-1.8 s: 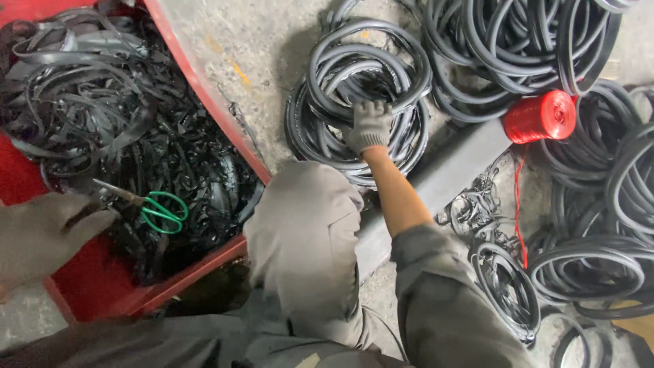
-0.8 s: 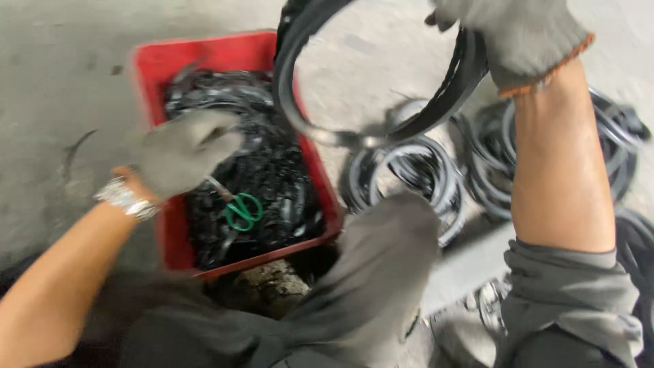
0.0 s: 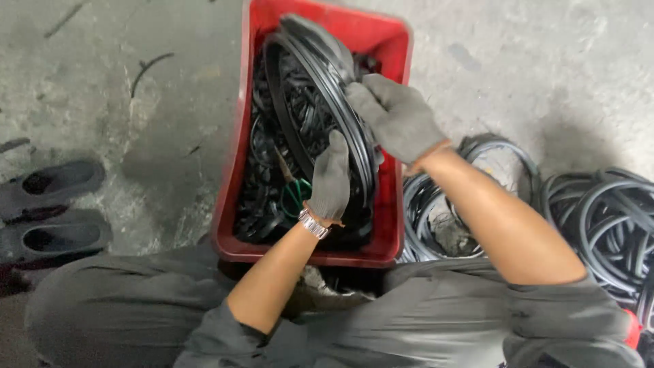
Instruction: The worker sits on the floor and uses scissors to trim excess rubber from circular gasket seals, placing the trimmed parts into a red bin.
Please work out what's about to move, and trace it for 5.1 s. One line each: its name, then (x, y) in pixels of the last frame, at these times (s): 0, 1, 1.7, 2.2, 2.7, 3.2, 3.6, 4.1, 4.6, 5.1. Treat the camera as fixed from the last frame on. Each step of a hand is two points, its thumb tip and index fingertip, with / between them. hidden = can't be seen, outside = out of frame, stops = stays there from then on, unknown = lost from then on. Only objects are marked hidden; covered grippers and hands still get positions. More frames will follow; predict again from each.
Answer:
black rubber gasket ring: (322, 118) (316, 123) (271, 120) (281, 115) (309, 117) (267, 127) (282, 135) (308, 137) (275, 129) (288, 141)
left hand: (336, 136)/(356, 158) (308, 109)/(358, 139) (228, 116)/(284, 125) (208, 111)/(271, 113) (316, 121)/(351, 140) (197, 94)/(243, 120) (222, 99)/(267, 122) (316, 132)/(356, 107) (241, 92)/(290, 117) (272, 124)/(328, 159)
right hand: (357, 90)/(362, 106) (405, 120)/(424, 134) (364, 165)/(369, 155) (375, 180)/(373, 175) (356, 215)/(383, 216) (382, 226)/(381, 221) (338, 226)/(363, 209) (376, 210)/(406, 216) (390, 243)/(381, 235) (363, 162)/(383, 144)

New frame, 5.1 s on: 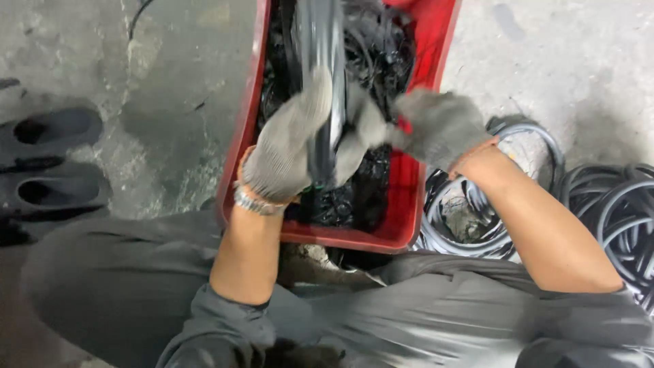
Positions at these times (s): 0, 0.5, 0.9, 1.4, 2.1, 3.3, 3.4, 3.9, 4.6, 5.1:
black rubber gasket ring: (319, 92) (371, 124) (365, 96) (346, 105) (360, 94) (400, 104) (392, 114) (384, 146) (388, 166) (576, 25)
left hand: (305, 66)/(360, 120) (327, 167)/(376, 146) (334, 153)/(327, 141) (378, 90)/(386, 64) (393, 143)/(376, 144) (360, 95)/(335, 74) (353, 62)/(340, 58) (318, 57)/(339, 69) (352, 87)/(351, 99) (322, 126)/(304, 136)
right hand: (384, 134)/(407, 116) (420, 94)/(437, 47) (453, 76)/(452, 82) (423, 104)/(435, 120) (430, 96)/(437, 112) (446, 95)/(460, 93) (428, 120)/(442, 120) (414, 198)/(429, 192) (396, 99)/(393, 107) outside

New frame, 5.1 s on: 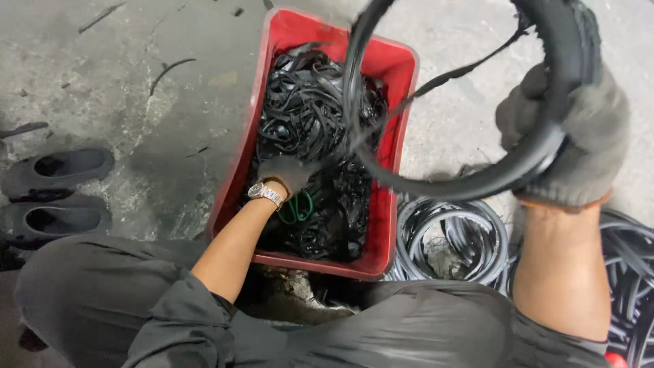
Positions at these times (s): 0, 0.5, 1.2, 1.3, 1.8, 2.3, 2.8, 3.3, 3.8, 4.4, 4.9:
black rubber gasket ring: (470, 82) (342, 167) (360, 163) (367, 161) (353, 155) (369, 124) (402, 125) (383, 126) (373, 129) (428, 200) (405, 170)
left hand: (311, 166)/(296, 175) (333, 122)/(353, 119) (286, 146)/(294, 136) (298, 142)/(307, 132) (338, 242)/(326, 231) (377, 204)/(376, 193) (358, 195)/(367, 186) (372, 172)/(369, 174) (324, 141)/(326, 150) (303, 110)/(297, 116) (299, 141)/(295, 133)
right hand: (571, 95)/(534, 93) (382, 153)/(380, 148) (368, 121)/(357, 105) (380, 116)/(370, 100) (399, 114)/(367, 108) (395, 152)/(385, 140) (448, 127)/(439, 133) (387, 139)/(383, 139) (401, 138)/(401, 148) (503, 190)/(482, 190) (449, 140)/(425, 144)

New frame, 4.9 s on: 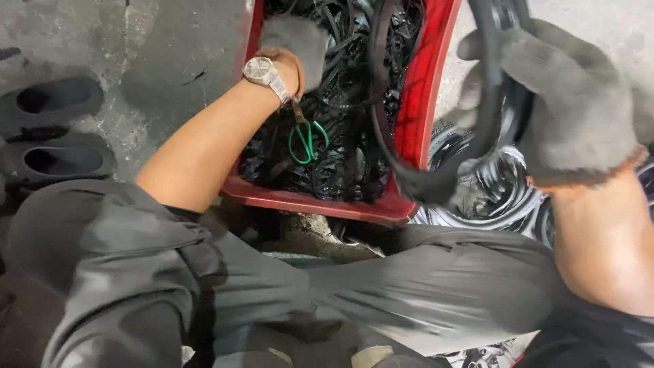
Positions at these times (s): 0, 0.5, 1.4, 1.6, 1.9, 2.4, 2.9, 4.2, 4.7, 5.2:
black rubber gasket ring: (450, 87) (431, 82) (489, 97) (432, 99) (385, 100) (379, 94) (384, 71) (351, 71) (322, 74) (363, 88)
green-handled scissors: (301, 123) (309, 120) (343, 133) (320, 101) (313, 107) (329, 118) (314, 96) (314, 96) (314, 96) (309, 122)
red plastic bin: (332, 102) (332, 102) (332, 102) (332, 102) (337, 89) (332, 92) (338, 73) stops
left hand: (307, 58)/(302, 48) (321, 105)/(292, 97) (344, 98)/(340, 100) (324, 62)/(324, 74) (322, 33)/(338, 82) (345, 91)/(337, 95) (385, 57)/(401, 53) outside (332, 9)/(350, 24) (268, 68)/(289, 77)
right hand: (526, 36)/(482, 49) (481, 33)/(454, 42) outside/(590, 12) (530, 31)/(475, 44) (443, 53)/(401, 59) (436, 54)/(425, 49) (428, 92)/(417, 80) (353, 236)/(348, 243) (441, 173)/(455, 165) (297, 186)/(301, 178)

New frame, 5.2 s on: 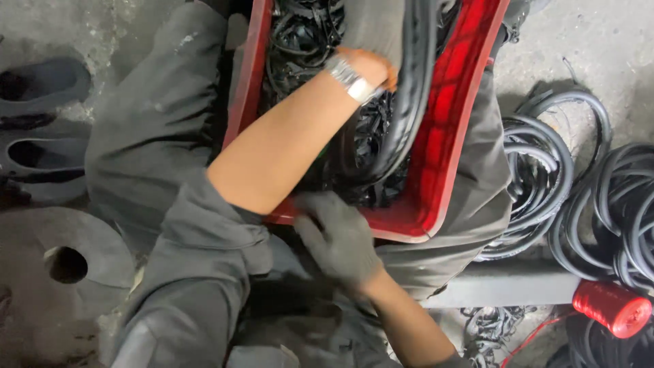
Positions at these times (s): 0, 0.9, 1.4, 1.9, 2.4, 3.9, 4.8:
black rubber gasket ring: (388, 92) (400, 89) (471, 52) (385, 94) (382, 96) (389, 103) (412, 100)
green-handled scissors: (324, 136) (313, 162) (437, 265) (414, 199) (402, 193) (431, 160) (433, 177)
left hand: (277, 62)/(302, 71) outside outside (373, 79)/(424, 95) (369, 70)/(422, 75) (375, 83)/(415, 78) (409, 119)/(407, 111)
right hand: (308, 217)/(313, 206) (325, 198)/(327, 205) (407, 291)/(404, 269) (405, 218)/(418, 204) (388, 211)/(424, 187) (414, 181)/(426, 163) (415, 185)/(419, 171)

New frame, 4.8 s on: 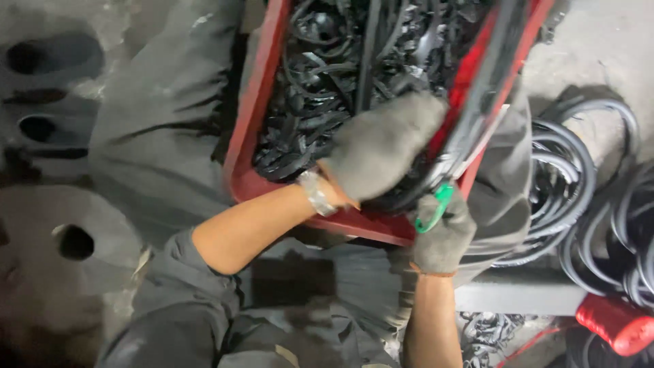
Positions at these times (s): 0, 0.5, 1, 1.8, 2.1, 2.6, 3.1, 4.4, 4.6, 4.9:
black rubber gasket ring: (439, 102) (428, 110) (404, 115) (405, 123) (402, 125) (401, 130) (410, 132) stops
green-handled scissors: (450, 186) (432, 187) (430, 197) (408, 212) (408, 207) (440, 203) (413, 232) (415, 217) (416, 214) (418, 208)
left hand: (432, 135)/(432, 120) (409, 9)/(461, 8) (392, 35)/(438, 76) (389, 42)/(423, 57) (386, 46)/(414, 59) (384, 47)/(421, 67) (397, 67)/(446, 72) (399, 61)/(431, 79) (398, 60)/(430, 83) (397, 67)/(430, 88)
right hand: (428, 196)/(435, 179) (399, 210)/(415, 181) (412, 216)/(435, 194) (391, 231)/(426, 217) (393, 226)/(424, 211) (425, 226)/(423, 214) (402, 252)/(426, 237) (399, 232)/(432, 222) (403, 231)/(429, 222) (404, 223)/(436, 214)

